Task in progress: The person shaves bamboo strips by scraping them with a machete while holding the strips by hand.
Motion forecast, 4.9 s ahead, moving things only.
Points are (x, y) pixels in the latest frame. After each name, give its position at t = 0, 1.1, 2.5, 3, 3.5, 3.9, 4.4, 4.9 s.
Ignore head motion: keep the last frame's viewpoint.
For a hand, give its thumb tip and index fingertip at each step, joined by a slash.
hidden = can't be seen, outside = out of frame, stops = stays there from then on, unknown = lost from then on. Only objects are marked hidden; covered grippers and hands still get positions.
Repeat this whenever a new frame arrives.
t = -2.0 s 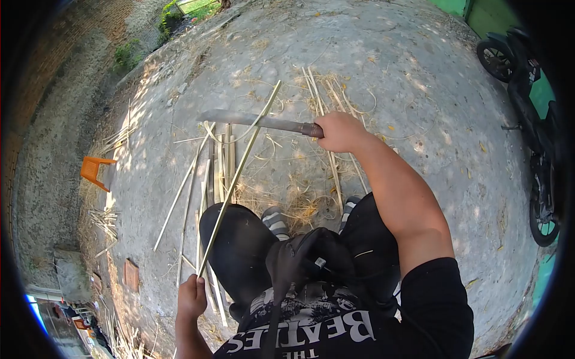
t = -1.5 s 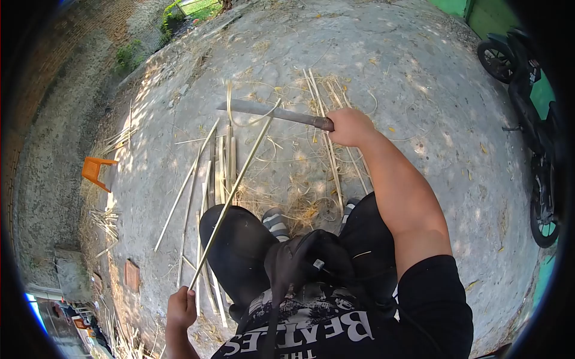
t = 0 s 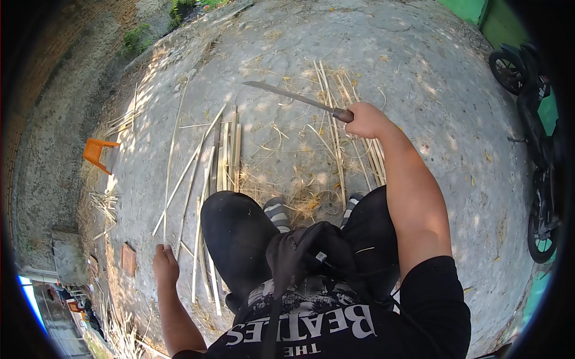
machete with brown handle: (307, 101) (415, 225) (442, 122) (357, 151) (364, 66) (242, 184) (245, 176) (240, 182)
wide pale bamboo strip: hidden (407, 213) (406, 141) (340, 200) (261, 149) (240, 149) (251, 161) (249, 153)
left hand: (167, 247)/(164, 247) (205, 272)/(206, 276) (296, 183)/(298, 159) (256, 202)/(251, 168) (209, 231)/(199, 237) (209, 251)/(214, 263) (207, 249)/(208, 260) (212, 246)/(212, 257)
right hand: (351, 128)/(353, 123) (405, 252)/(411, 250) (440, 203)/(445, 194) (432, 225)/(429, 212) (430, 141)/(438, 131) (304, 170)/(301, 164) (303, 177)/(308, 169) (303, 176)/(301, 170)

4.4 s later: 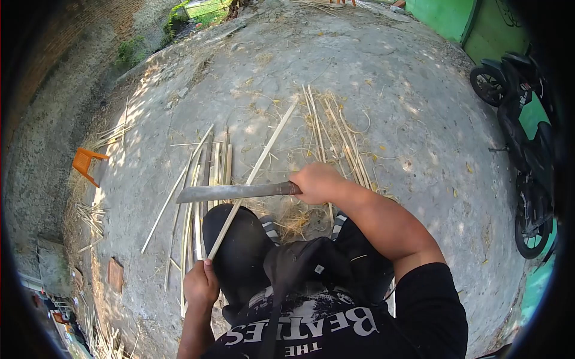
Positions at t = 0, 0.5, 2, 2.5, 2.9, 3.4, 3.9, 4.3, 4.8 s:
machete with brown handle: (244, 191) (240, 196) (240, 193) (237, 201) (254, 162) (263, 155) (251, 177) (250, 182) (267, 135)
wide pale bamboo strip: (251, 178) (248, 170) (254, 168) (251, 167) (254, 169) (258, 169) (248, 157) stops
left hand: (208, 260)/(207, 272) (212, 257)/(211, 269) (216, 254)/(211, 264) (216, 253)/(212, 265) (216, 252)/(211, 263) stops
right hand: (298, 192)/(303, 185) (298, 191)/(296, 186) (297, 192)/(294, 188) (295, 196)/(289, 191) (306, 177)/(304, 172) (310, 169)/(312, 165) (305, 171)/(307, 166) (304, 186)/(304, 181) (316, 161)/(316, 157)

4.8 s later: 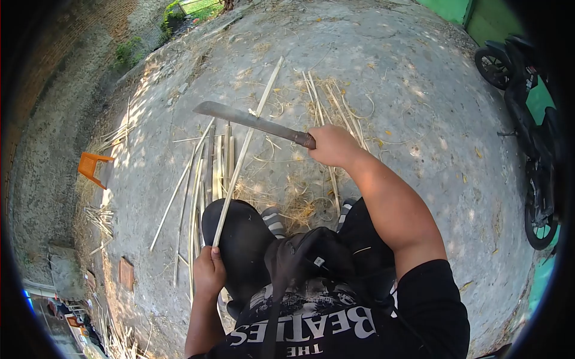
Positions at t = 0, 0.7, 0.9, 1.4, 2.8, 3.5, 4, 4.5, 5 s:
machete with brown handle: (262, 125) (262, 131) (247, 179) (265, 134) (240, 181) (237, 172) (261, 120) (243, 205) (250, 154)
wide pale bamboo strip: (243, 151) (247, 152) (253, 152) (258, 158) (239, 146) (243, 148) (251, 151) (251, 146) (253, 146)
right hand: (315, 149)/(315, 145) (316, 150)/(319, 145) (305, 176)/(303, 172) (318, 152)/(319, 147) (299, 178)/(296, 173) (297, 175)/(295, 169) (311, 145)/(312, 141) (294, 184)/(291, 179) (310, 166)/(307, 162)

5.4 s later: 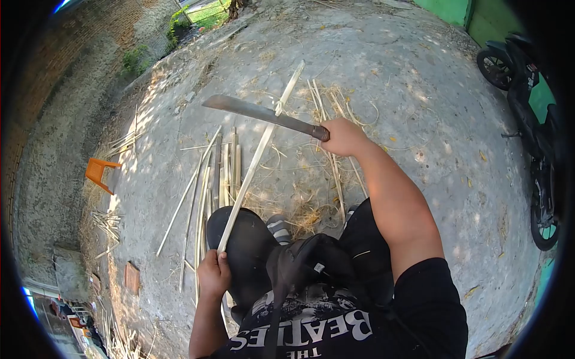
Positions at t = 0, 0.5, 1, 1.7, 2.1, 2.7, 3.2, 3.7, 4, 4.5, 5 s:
machete with brown handle: (273, 117) (254, 208) (297, 105) (271, 142) (248, 202) (245, 203) (247, 206) (243, 208) (257, 135) (246, 196) (245, 194)
wide pale bamboo strip: (257, 155) (263, 160) (268, 161) (253, 160) (256, 157) (255, 156) (260, 161) (254, 155) (254, 160) (255, 156) (252, 153)
right hand: (326, 148)/(325, 145) (308, 190)/(304, 186) (335, 145)/(337, 142) (323, 165)/(322, 161) (303, 191)/(299, 187) (296, 186)/(293, 179) (301, 193)/(297, 188) (298, 199)/(293, 195) (308, 161)/(306, 157) (305, 187)/(299, 185) (302, 185)/(299, 180)

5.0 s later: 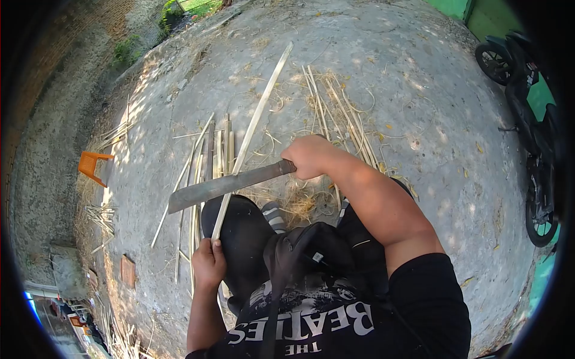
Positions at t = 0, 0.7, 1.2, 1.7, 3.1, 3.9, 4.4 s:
machete with brown handle: (239, 181) (233, 190) (234, 171) (237, 161) (250, 144) (243, 173) (244, 153)
wide pale bamboo strip: (246, 139) (249, 140) (242, 137) (241, 137) (234, 137) (249, 138) (236, 137)
right hand: (298, 172)/(295, 166) (290, 184)/(284, 179) (296, 173)/(292, 169) (298, 168)/(295, 162) (309, 146)/(308, 141) (302, 168)/(300, 162) (306, 162)/(302, 158)

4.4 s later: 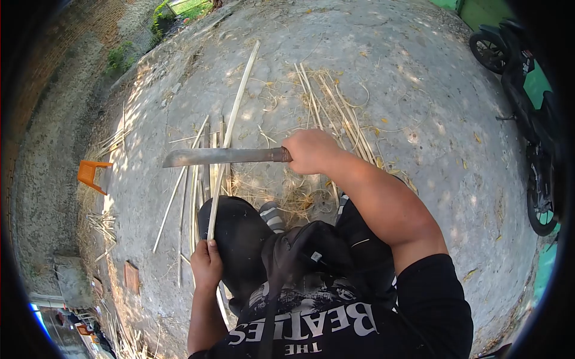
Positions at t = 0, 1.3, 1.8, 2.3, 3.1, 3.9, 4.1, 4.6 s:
machete with brown handle: (235, 155) (233, 195) (231, 163) (237, 148) (238, 145) (236, 156) (240, 172) (233, 195)
wide pale bamboo strip: (227, 139) (240, 141) stops
right hand: (298, 162)/(294, 158) (285, 181)/(281, 176) (292, 168)/(290, 163) (300, 150)/(296, 148) (297, 159)/(294, 156) (294, 166)/(291, 163) (299, 151)/(294, 149) (287, 175)/(282, 173)

